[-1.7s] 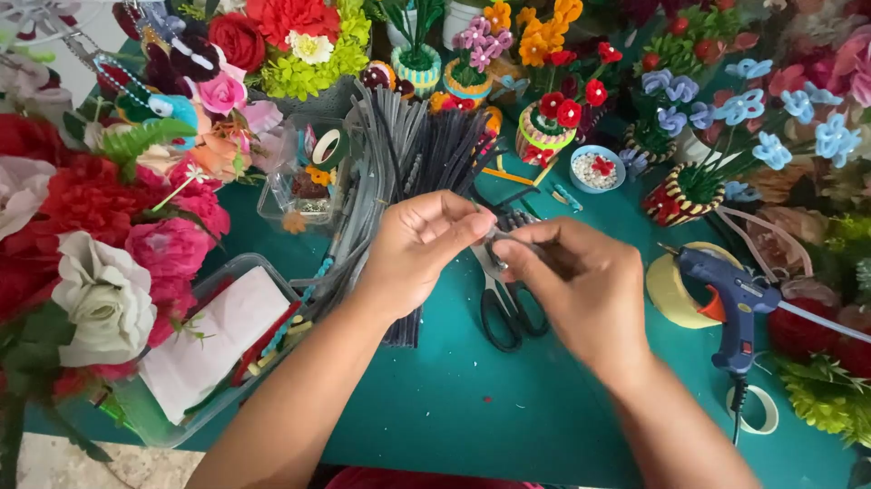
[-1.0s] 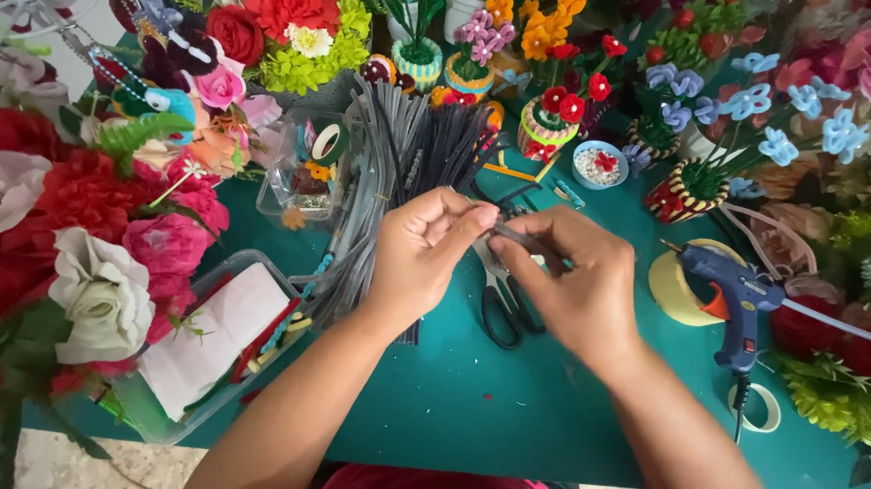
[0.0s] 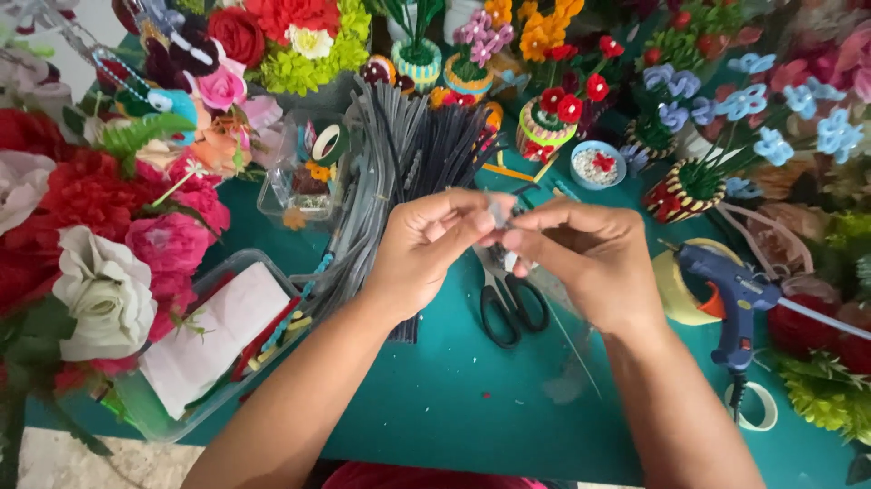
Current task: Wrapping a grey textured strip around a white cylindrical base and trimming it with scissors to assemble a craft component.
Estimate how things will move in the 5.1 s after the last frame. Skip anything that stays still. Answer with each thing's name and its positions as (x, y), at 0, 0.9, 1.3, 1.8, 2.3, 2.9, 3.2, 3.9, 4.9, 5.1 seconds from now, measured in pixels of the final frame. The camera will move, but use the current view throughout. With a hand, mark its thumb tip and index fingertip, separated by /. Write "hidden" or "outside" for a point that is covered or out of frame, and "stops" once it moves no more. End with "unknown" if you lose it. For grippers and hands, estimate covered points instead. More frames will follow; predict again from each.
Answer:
grey pipe cleaner: (498, 220) (534, 203) (525, 198) (526, 196) (527, 199) (527, 199) (522, 195) (524, 194) (526, 192) (526, 182)
thin green floral wire: (558, 323) (586, 304) hidden hidden hidden (572, 297) (571, 276) (569, 225) hidden hidden
left hand: (498, 217)/(504, 211) (535, 190)/(537, 181) (525, 185)/(523, 188) (534, 186)/(541, 188) (533, 181)/(531, 181) (536, 186)/(535, 177) (528, 180)/(530, 174) (532, 175)/(526, 188) (543, 194)/(541, 197) (544, 189)/(547, 172)
right hand: (506, 241)/(513, 230) (543, 216)/(540, 221) (534, 222)/(526, 220) (542, 218)/(539, 227) (527, 212)/(535, 208) (526, 219)/(528, 212) (531, 211)/(531, 206) (538, 216)/(536, 216) (551, 221)/(539, 221) (538, 213)/(538, 213)

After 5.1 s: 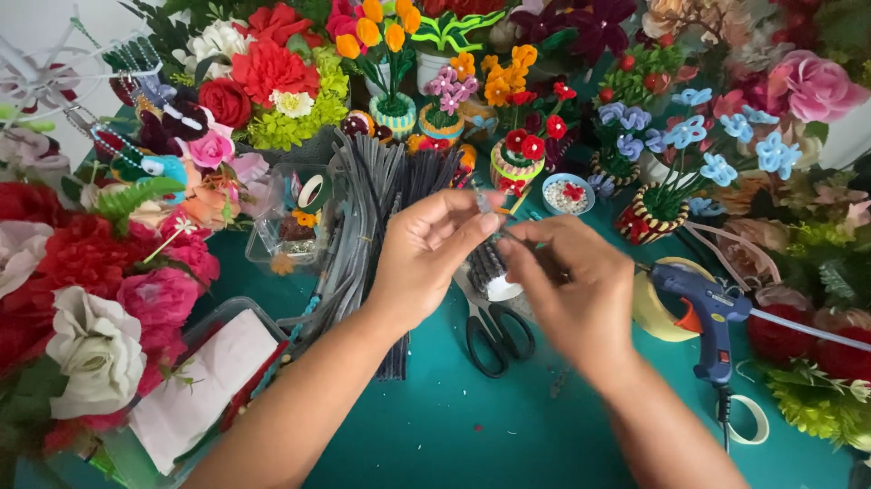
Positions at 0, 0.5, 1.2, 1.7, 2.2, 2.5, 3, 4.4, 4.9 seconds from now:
grey pipe cleaner: (489, 215) (483, 212) (485, 214) (477, 212) (476, 213) (492, 218) (490, 218) (466, 205) (465, 206)
thin green floral wire: hidden hidden (524, 248) (531, 271) (539, 295) (544, 309) hidden hidden hidden
left hand: (504, 220)/(506, 205) (492, 212)/(488, 207) (504, 231)/(498, 211) (496, 218)/(480, 216) (494, 220)/(483, 224) (513, 233)/(510, 224) (515, 236)/(507, 218) (482, 211)/(478, 211) (502, 215)/(497, 214)
right hand: (503, 242)/(503, 242) (505, 234)/(499, 241) (512, 236)/(517, 252) (505, 234)/(502, 238) (501, 241)/(504, 248) (507, 257)/(507, 258) (512, 249)/(510, 251) (500, 244)/(496, 253) (512, 231)/(512, 246)

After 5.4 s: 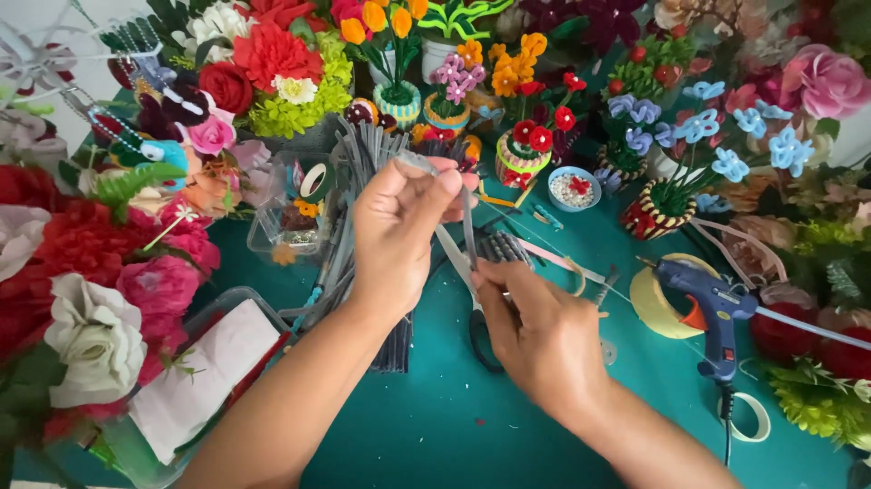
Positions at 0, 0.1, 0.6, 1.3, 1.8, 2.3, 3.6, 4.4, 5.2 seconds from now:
grey pipe cleaner: (465, 206) (453, 203) (366, 163) (350, 171) (382, 201) (432, 285) (458, 262) (469, 263) (469, 269)
thin green floral wire: (578, 265) (577, 244) (510, 99) (525, 99) (545, 247) (561, 372) (499, 375) (532, 354) (522, 326)
left hand: (450, 183)/(455, 172) (432, 175)/(434, 162) (266, 113)/(266, 111) (237, 134)/(229, 113) (281, 129)/(275, 111) (418, 201)/(420, 181) (476, 275)/(480, 279) (479, 279)/(471, 271) (475, 275)/(466, 264)
right hand: (484, 292)/(482, 271) (487, 280)/(483, 266) (503, 256)/(484, 251) (495, 244)/(484, 277) (535, 320)/(514, 334) (603, 243)/(582, 244) (482, 289)/(470, 304) (488, 285)/(485, 291) (485, 286)/(478, 288)

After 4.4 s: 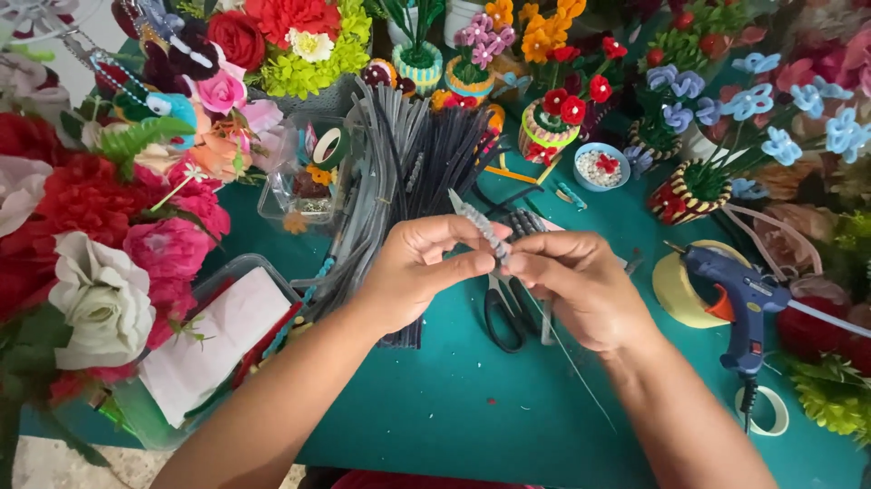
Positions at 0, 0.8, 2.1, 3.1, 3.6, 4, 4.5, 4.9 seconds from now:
grey pipe cleaner: (493, 240) (491, 246) (473, 227) (482, 229) (468, 223) (463, 232) (483, 252) (461, 223)
thin green floral wire: (555, 340) (545, 309) (517, 260) (585, 345) (519, 254) (519, 262) (560, 321) (515, 257)
left hand: (504, 258)/(496, 249) (498, 253)/(489, 242) (494, 242)/(488, 246) (500, 242)/(498, 234) (491, 242)/(489, 233) (496, 254)/(489, 244) (500, 269)/(493, 247) (488, 246)/(480, 235)
right hand: (511, 265)/(507, 271) (507, 266)/(500, 268) (501, 265)/(504, 258) (508, 260)/(509, 259) (500, 259)/(505, 255) (504, 265)/(513, 256) (514, 287)/(511, 277) (500, 259)/(501, 257)

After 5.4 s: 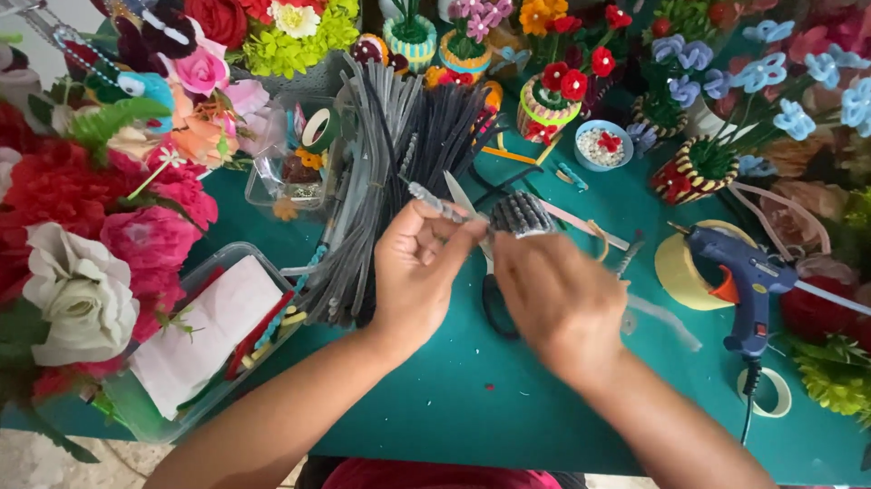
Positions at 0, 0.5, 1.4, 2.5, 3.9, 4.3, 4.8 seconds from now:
grey pipe cleaner: (452, 212) (451, 211) (464, 209) (445, 204) (419, 194) (429, 194) (440, 186)
thin green floral wire: (497, 231) (503, 234) (516, 241) (499, 231) (527, 247) (533, 273) (560, 330)
left hand: (479, 227)/(466, 222) (495, 230)/(486, 221) (499, 234)/(494, 211) (484, 226)/(480, 219) (447, 215)/(456, 215) (476, 224)/(474, 233) (461, 209)/(462, 223)
right hand: (501, 250)/(511, 255) (504, 246)/(510, 251) (507, 252)/(510, 247) (501, 244)/(509, 244) (471, 287)/(465, 281) (494, 245)/(489, 250) (545, 236)/(538, 238)

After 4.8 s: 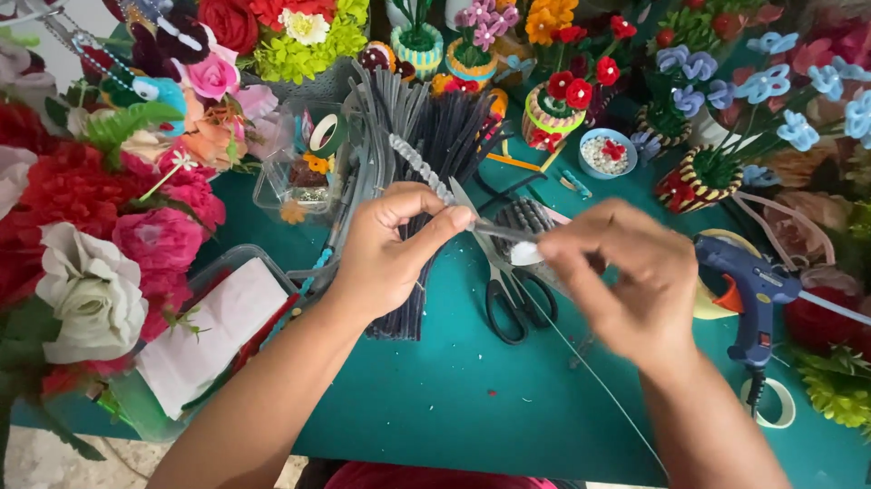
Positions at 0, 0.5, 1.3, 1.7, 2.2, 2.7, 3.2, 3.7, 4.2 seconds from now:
grey pipe cleaner: (444, 193) (424, 193) (435, 190) (410, 178) (412, 180) (422, 180) (405, 174) (426, 179) (411, 174)
thin green floral wire: (561, 337) (524, 281) (529, 303) (502, 262) (546, 318) (490, 258) (498, 263) (530, 334) (497, 269)
left hand: (464, 215)/(465, 230) (449, 216)/(448, 234) (452, 210)/(452, 221) (432, 198)/(438, 219) (440, 197)/(445, 223) (443, 198)/(445, 221) (432, 191)/(440, 215) (446, 202)/(452, 222) (428, 193)/(436, 216)
right hand: (547, 243)/(539, 245) (456, 324)/(439, 329) (548, 250)/(538, 250) (471, 310)/(457, 304) (500, 232)/(495, 241) (521, 279)/(510, 291) (464, 274)/(449, 271) (505, 217)/(498, 216) (485, 311)/(469, 311)

